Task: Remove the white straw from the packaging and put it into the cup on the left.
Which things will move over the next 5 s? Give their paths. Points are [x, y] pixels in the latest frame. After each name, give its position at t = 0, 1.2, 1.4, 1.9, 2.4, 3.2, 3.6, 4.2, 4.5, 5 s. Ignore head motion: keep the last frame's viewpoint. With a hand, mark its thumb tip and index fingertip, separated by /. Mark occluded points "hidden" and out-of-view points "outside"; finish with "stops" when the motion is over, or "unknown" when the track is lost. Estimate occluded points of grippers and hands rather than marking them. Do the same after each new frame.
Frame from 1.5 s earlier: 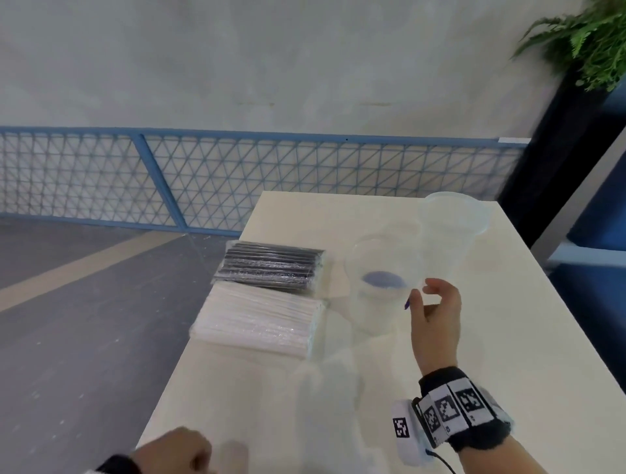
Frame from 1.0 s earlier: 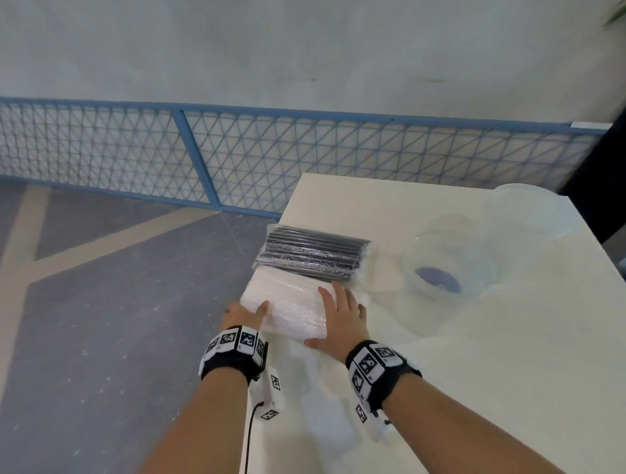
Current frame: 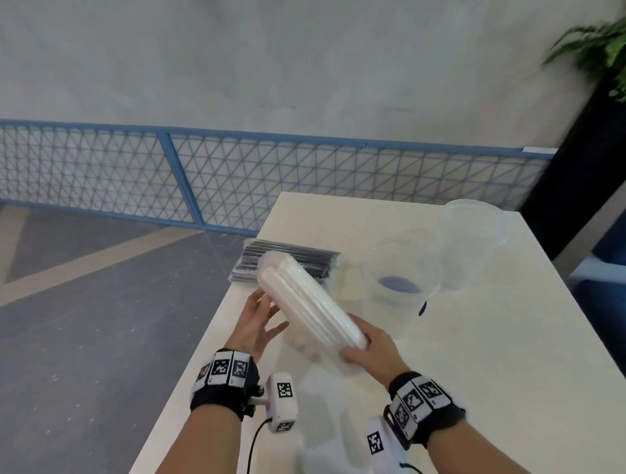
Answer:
clear plastic bag of white straws: [311, 305] [361, 332] [359, 333] [347, 336] [342, 339] [350, 332] [344, 320] [332, 327] [324, 331] [322, 326]
left hand: [268, 291]/[277, 288] [381, 332]/[345, 278] [381, 327]/[344, 278] [362, 323]/[328, 279] [356, 323]/[324, 280] [369, 337]/[335, 276] [357, 337]/[331, 278] [345, 344]/[334, 294] [338, 339]/[331, 291] [332, 321]/[325, 296]
right hand: [342, 355]/[335, 314] [407, 291]/[414, 289] [389, 303]/[403, 286] [377, 292]/[397, 274] [370, 309]/[365, 274] [376, 253]/[378, 228] [365, 289]/[346, 269] [330, 303]/[316, 265] [316, 309]/[314, 266] [306, 282]/[305, 262]

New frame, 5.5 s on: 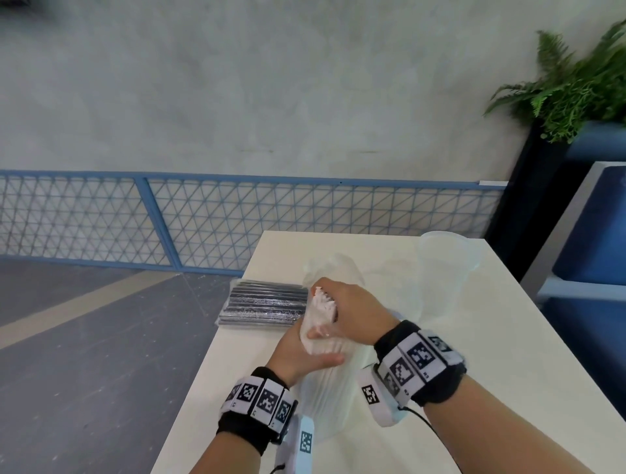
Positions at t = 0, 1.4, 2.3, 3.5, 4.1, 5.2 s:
clear plastic bag of white straws: [328, 366] [319, 357] [326, 367] [319, 349] [328, 338] [312, 340]
bunch of white wrapped straws: hidden [330, 286] [350, 251] [434, 221] [389, 285] [411, 292]
left hand: [341, 360]/[330, 324] [336, 329]/[327, 310] [329, 312]/[325, 304] [312, 309]/[302, 300] [326, 313]/[320, 300] [326, 337]/[306, 297]
right hand: [306, 332]/[310, 297] [313, 270]/[319, 255] [336, 229]/[341, 228] [410, 214]/[411, 214] [381, 256]/[396, 242] [320, 316]/[319, 282]

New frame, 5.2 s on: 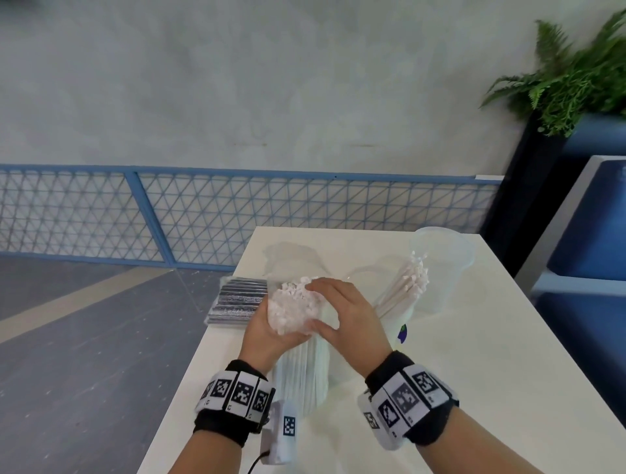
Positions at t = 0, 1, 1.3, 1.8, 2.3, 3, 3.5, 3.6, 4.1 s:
clear plastic bag of white straws: [300, 342] [307, 348] [310, 345] [311, 343] [306, 343] [308, 346] [309, 341] [308, 338] [297, 330]
bunch of white wrapped straws: hidden hidden hidden [338, 294] [371, 256] [370, 256] [397, 242] [412, 229] [497, 204]
left hand: [315, 338]/[294, 297] [319, 346]/[298, 294] [323, 340]/[297, 291] [327, 335]/[297, 293] [317, 332]/[290, 292] [321, 337]/[296, 294] [315, 326]/[294, 295] [312, 321]/[293, 291] [297, 311]/[275, 286]
right hand: [308, 317]/[307, 282] [311, 318]/[320, 298] [316, 296]/[320, 293] [319, 297]/[327, 278] [364, 229]/[364, 235] [338, 269]/[343, 270] [366, 245]/[369, 247] [376, 231]/[377, 234] [436, 209]/[443, 212]

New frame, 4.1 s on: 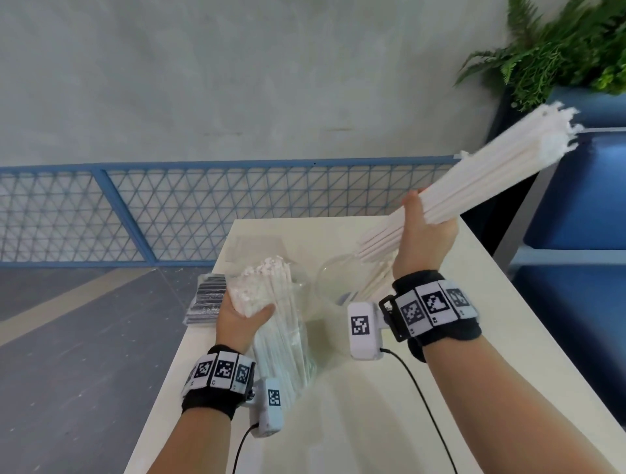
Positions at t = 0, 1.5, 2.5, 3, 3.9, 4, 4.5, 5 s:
clear plastic bag of white straws: [276, 324] [299, 330] [297, 347] [295, 342] [297, 340] [300, 344] [291, 341] [293, 327]
bunch of white wrapped straws: [468, 184] [352, 264] [352, 271] hidden hidden hidden hidden hidden
bunch of white wrapped straws: hidden hidden hidden [340, 268] [341, 261] [335, 265] [366, 250] [382, 234]
left hand: [274, 306]/[251, 282] [302, 320]/[283, 288] [307, 337]/[286, 292] [302, 326]/[276, 288] [307, 328]/[284, 290] [310, 330]/[290, 291] [296, 322]/[278, 292] [294, 309]/[273, 283]
right hand: [407, 193]/[414, 195] [346, 237]/[368, 212] [294, 314]/[305, 294] [344, 221]/[338, 233] [319, 250]/[324, 243] [311, 257]/[315, 250] [364, 218]/[367, 221] [364, 217]/[378, 210]

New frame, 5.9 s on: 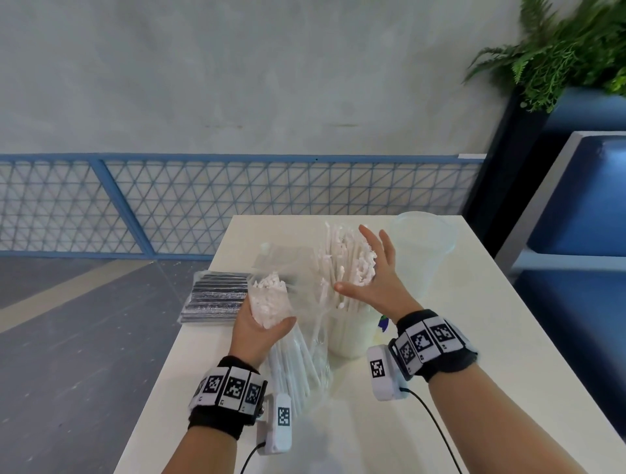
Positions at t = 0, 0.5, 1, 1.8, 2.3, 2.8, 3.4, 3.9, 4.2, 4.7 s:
clear plastic bag of white straws: [291, 337] [295, 331] [289, 336] [291, 351] [294, 353] [289, 339] [295, 340] [283, 347] [289, 344] [300, 343]
bunch of white wrapped straws: hidden hidden hidden hidden hidden [328, 284] [351, 275] [382, 254] [404, 241] [357, 271]
left hand: [292, 320]/[274, 290] [297, 322]/[279, 289] [295, 331]/[278, 293] [304, 342]/[285, 288] [307, 346]/[294, 307] [297, 329]/[289, 309] [297, 327]/[286, 309] [273, 316]/[265, 305] [278, 313]/[269, 308] [297, 320]/[291, 305]
right hand: [334, 287]/[360, 228] [342, 252]/[359, 224] [322, 302]/[314, 295] [286, 324]/[296, 286] [286, 319]/[291, 302] [329, 244]/[332, 242] [361, 234]/[363, 235] [414, 207]/[416, 211] [404, 189]/[412, 187] [354, 229]/[348, 220]

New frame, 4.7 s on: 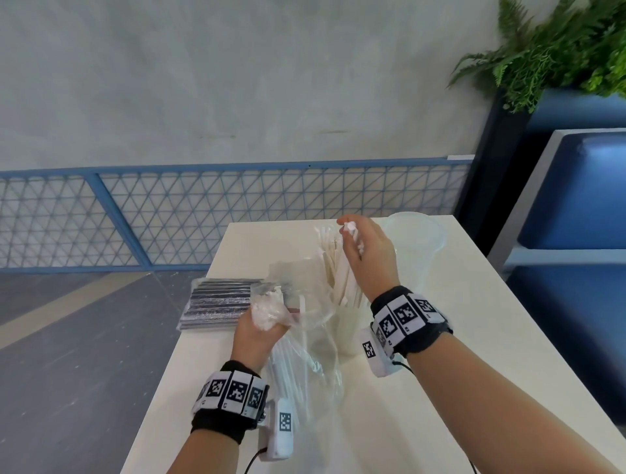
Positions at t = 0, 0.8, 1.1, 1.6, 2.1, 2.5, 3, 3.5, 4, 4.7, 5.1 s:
clear plastic bag of white straws: [298, 342] [288, 348] [290, 348] [300, 355] [303, 361] [304, 350] [307, 354] [293, 350] [287, 345] [285, 328] [286, 325]
bunch of white wrapped straws: hidden hidden hidden hidden [308, 328] [319, 304] [326, 280] [383, 204] [386, 189] [355, 234] [357, 240]
left hand: [294, 320]/[288, 306] [294, 324]/[290, 309] [295, 332]/[284, 299] [322, 372]/[275, 271] [322, 360]/[300, 291] [299, 331]/[300, 336] [316, 353]/[308, 330] [281, 344]/[284, 340] [276, 332]/[279, 335] [276, 319]/[279, 321] [278, 313]/[282, 317]
right hand: [345, 229]/[339, 221] [306, 297]/[298, 287] [300, 306]/[293, 295] [277, 350]/[279, 315] [290, 321]/[285, 311] [321, 259]/[318, 275] [310, 261]/[311, 267] [369, 171]/[365, 188] [367, 164]/[371, 169] [337, 221]/[332, 222] [342, 214]/[360, 197]

